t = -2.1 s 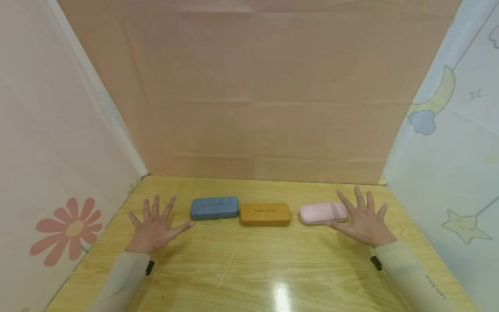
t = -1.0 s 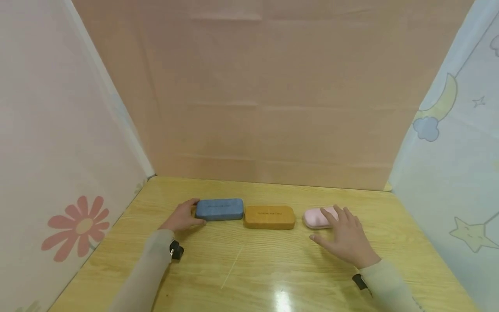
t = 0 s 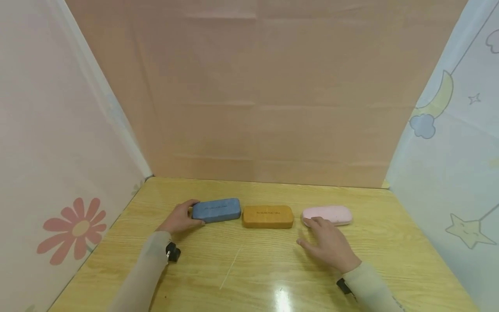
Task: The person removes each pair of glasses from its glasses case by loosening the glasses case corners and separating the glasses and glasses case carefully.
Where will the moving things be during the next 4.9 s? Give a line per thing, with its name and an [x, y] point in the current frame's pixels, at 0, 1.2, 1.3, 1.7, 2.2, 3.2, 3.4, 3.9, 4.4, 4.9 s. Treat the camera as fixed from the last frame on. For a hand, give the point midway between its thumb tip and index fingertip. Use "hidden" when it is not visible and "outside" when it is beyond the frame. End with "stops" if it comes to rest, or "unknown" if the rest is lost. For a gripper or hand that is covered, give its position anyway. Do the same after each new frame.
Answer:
blue glasses case: [216, 211] [211, 228] [213, 230] [228, 238] [254, 246] [270, 248] stops
left hand: [204, 214] [199, 233] [201, 235] [215, 242] [240, 251] [255, 253] [254, 253] [254, 248] stops
right hand: [305, 232] [305, 234] [304, 234] [302, 238] [297, 243] [288, 253] [286, 253] [281, 254] stops

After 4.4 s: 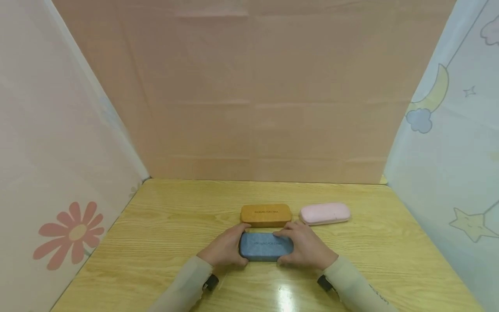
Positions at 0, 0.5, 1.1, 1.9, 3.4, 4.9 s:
right hand: [280, 251] [279, 249] [279, 246] [280, 239] [276, 251] [276, 249]

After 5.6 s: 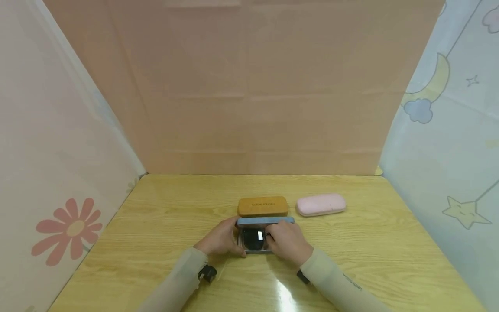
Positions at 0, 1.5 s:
blue glasses case: [265, 233] [254, 234]
black square sunglasses: [265, 237] [304, 237]
left hand: [253, 240] [239, 241]
right hand: [274, 242] [313, 243]

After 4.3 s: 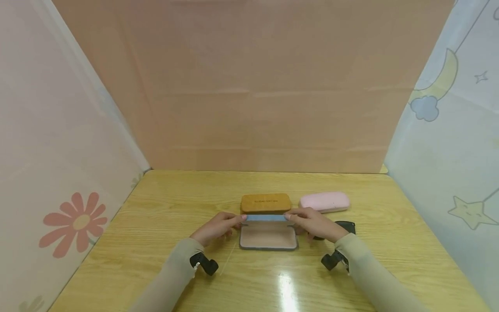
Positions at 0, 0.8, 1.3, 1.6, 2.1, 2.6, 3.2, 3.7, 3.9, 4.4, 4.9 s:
blue glasses case: [268, 233] [268, 235] [268, 234] [268, 235] [268, 234] [266, 234] [255, 234] [230, 228] [220, 225] [206, 213] [201, 202]
left hand: [249, 223] [249, 229] [248, 229] [249, 233] [248, 237] [250, 237] [241, 237] [216, 231] [205, 228] [191, 217] [186, 205]
right hand: [290, 218] [292, 224] [291, 229] [291, 232] [291, 238] [289, 238] [283, 237] [291, 234] [293, 231] stops

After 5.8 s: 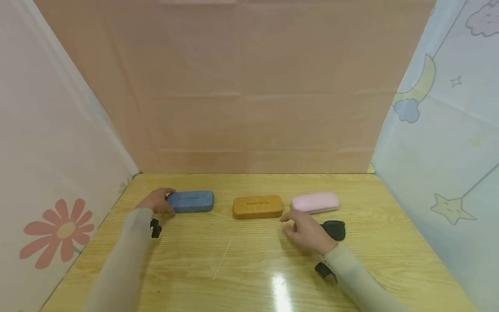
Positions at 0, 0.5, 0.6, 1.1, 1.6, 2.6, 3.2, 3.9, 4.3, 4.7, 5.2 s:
orange glasses case: [257, 206] [257, 206] [258, 207] [258, 206] [259, 213] [259, 233] stops
left hand: [177, 204] [196, 203] [207, 209] [239, 236] [236, 229] [245, 238] [244, 234] stops
right hand: [287, 229] [283, 216] [280, 213] [274, 207] [276, 217] [278, 238] [277, 234] [277, 232] [276, 229] [277, 226] [278, 220]

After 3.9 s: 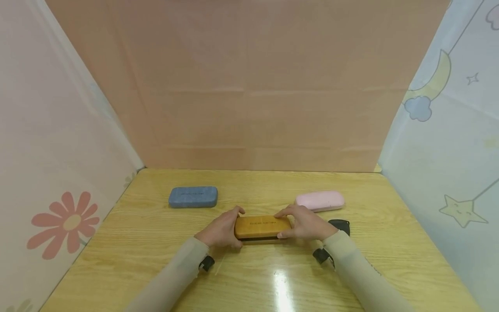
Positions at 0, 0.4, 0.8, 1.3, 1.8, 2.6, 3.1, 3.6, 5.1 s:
orange glasses case: [263, 230] [263, 229] [262, 229] [263, 228] [263, 227] [263, 226] [262, 225] [262, 225] [255, 223]
black aviator sunglasses: hidden hidden [263, 231] [263, 231] [263, 231] [261, 230] [260, 230] [261, 228] [308, 249]
left hand: [247, 231] [247, 230] [247, 231] [246, 230] [247, 230] [246, 227] [246, 227] [246, 227] [240, 224]
right hand: [280, 230] [279, 228] [280, 225] [281, 218] [283, 223] [266, 234] [269, 232] [273, 230] [320, 250]

